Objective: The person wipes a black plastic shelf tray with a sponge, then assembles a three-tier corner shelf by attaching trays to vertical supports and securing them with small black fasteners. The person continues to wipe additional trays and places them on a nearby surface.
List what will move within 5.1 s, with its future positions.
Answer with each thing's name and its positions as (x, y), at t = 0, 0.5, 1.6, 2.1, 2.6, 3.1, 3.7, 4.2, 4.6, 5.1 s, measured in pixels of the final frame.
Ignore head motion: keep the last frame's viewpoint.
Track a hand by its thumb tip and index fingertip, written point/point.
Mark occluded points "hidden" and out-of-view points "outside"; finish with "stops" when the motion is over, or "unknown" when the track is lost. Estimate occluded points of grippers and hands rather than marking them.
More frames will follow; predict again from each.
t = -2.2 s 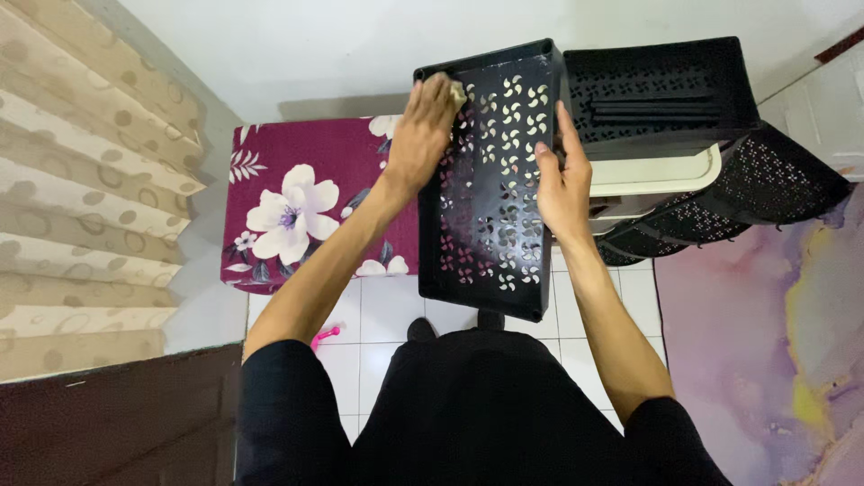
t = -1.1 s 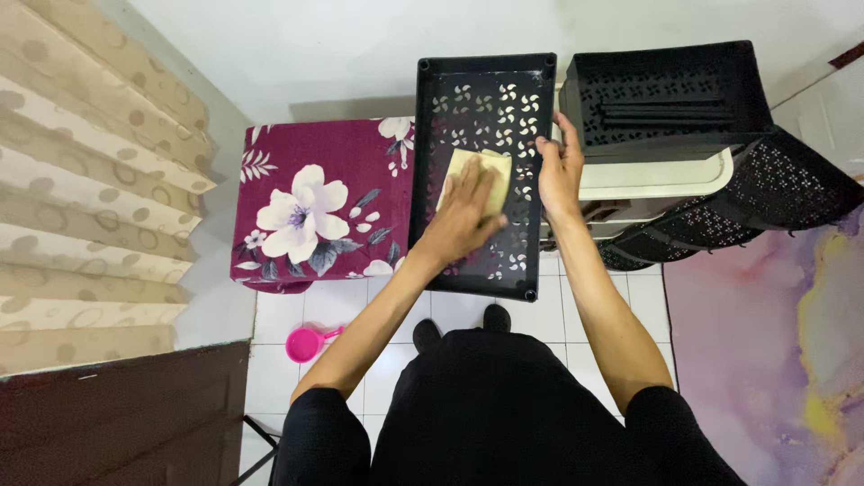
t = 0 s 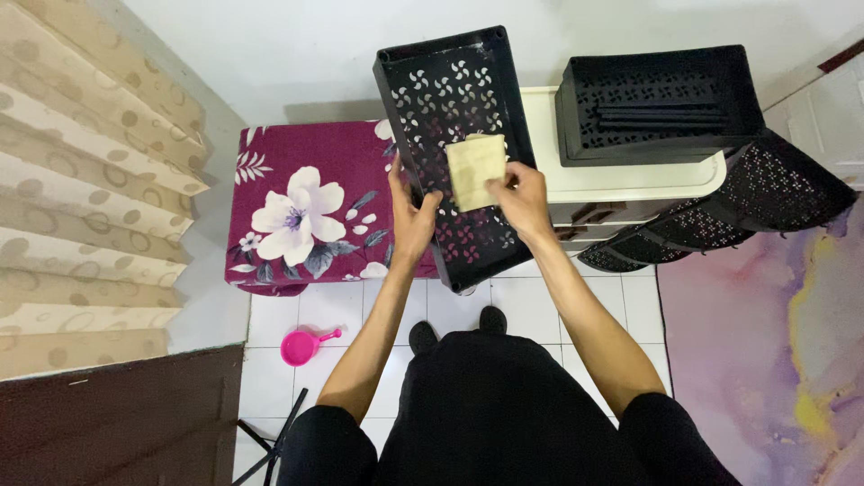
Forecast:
black perforated plastic shelf tray: (458, 159) (463, 161) (504, 186) (446, 152) (444, 149) (461, 167) (454, 159) (448, 150) (454, 123) (428, 125)
pale yellow sponge cloth: (477, 171) (473, 228) (499, 70) (479, 225) (493, 176) (509, 99) (505, 150) (451, 189) (512, 193) (520, 213)
left hand: (437, 192)/(395, 150) (413, 162)/(386, 128) (449, 199)/(438, 162) (408, 172)/(393, 146) (415, 175)/(391, 147) (427, 181)/(435, 193) (428, 174)/(432, 191) (429, 170)/(436, 184) (423, 143)/(434, 143) (401, 160)/(398, 143)
right hand: (487, 181)/(496, 177) (483, 251)/(483, 227) (511, 104)/(503, 57) (491, 234)/(478, 208) (495, 210)/(497, 169) (512, 132)/(516, 83) (513, 157)/(517, 121) (457, 230)/(442, 201) (514, 216)/(519, 182) (532, 226)/(526, 196)

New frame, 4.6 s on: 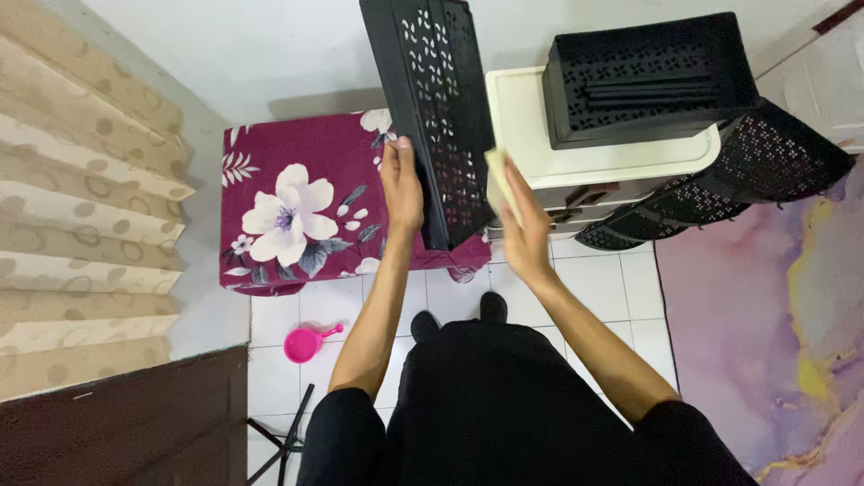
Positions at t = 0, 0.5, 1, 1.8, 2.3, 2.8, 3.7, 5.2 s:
black perforated plastic shelf tray: (436, 115) (410, 119) (432, 117) (455, 159) (421, 133) (456, 148) (465, 167) (423, 151)
pale yellow sponge cloth: (502, 184) (512, 203) (444, 185) (506, 52) (507, 223) (469, 140) (439, 172) (518, 145)
left hand: (406, 138)/(418, 137) (385, 157)/(380, 140) (387, 157)/(391, 138) (412, 185)/(406, 157) (390, 164)/(375, 142) (421, 171)/(398, 146) (404, 171)/(408, 153) (427, 208)/(435, 190)
right hand: (506, 207)/(508, 171) (525, 215)/(516, 185) (436, 222)/(421, 186) (510, 112)/(502, 55) (525, 238)/(514, 208) (463, 177)/(456, 138) (435, 205)/(423, 171) (523, 140)/(513, 140)

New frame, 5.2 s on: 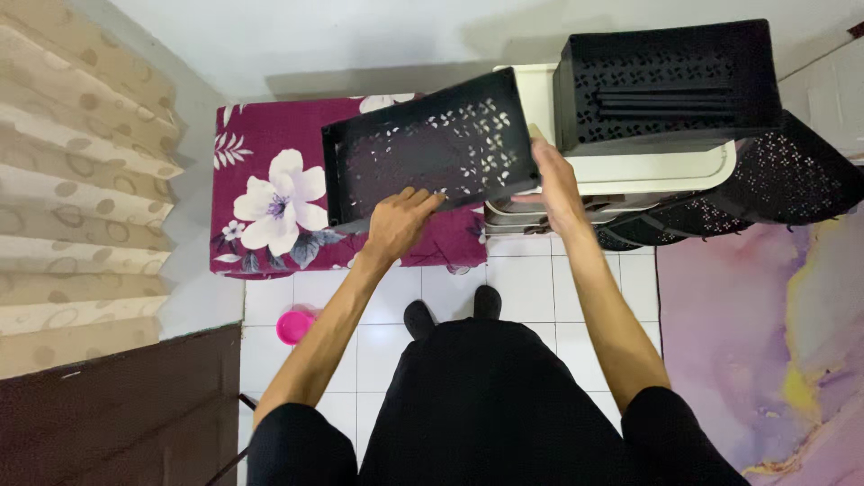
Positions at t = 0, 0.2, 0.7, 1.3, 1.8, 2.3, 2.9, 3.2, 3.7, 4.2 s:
black perforated plastic shelf tray: (431, 151) (418, 156) (391, 175) (384, 183) (387, 187) (377, 191) stops
pale yellow sponge cloth: (537, 136) (537, 136) (537, 136) (537, 136) (537, 136) (537, 136) (537, 152) (530, 159) (403, 238) (288, 354)
left hand: (430, 213)/(440, 195) (418, 218)/(432, 199) (327, 217)/(321, 208) (334, 221)/(327, 209) (337, 227)/(330, 216) (347, 219)/(334, 207) (476, 205)/(476, 198) (492, 211)/(489, 200) (395, 255)/(396, 252) (265, 372)/(267, 358)
right hand: (540, 147)/(530, 143) (516, 176)/(520, 153) (471, 202)/(477, 185) (454, 204)/(460, 192) (453, 207)/(460, 196) (459, 210)/(462, 205) (534, 179)/(543, 166) (542, 165)/(540, 162) (431, 230)/(430, 240) (299, 332)/(294, 327)

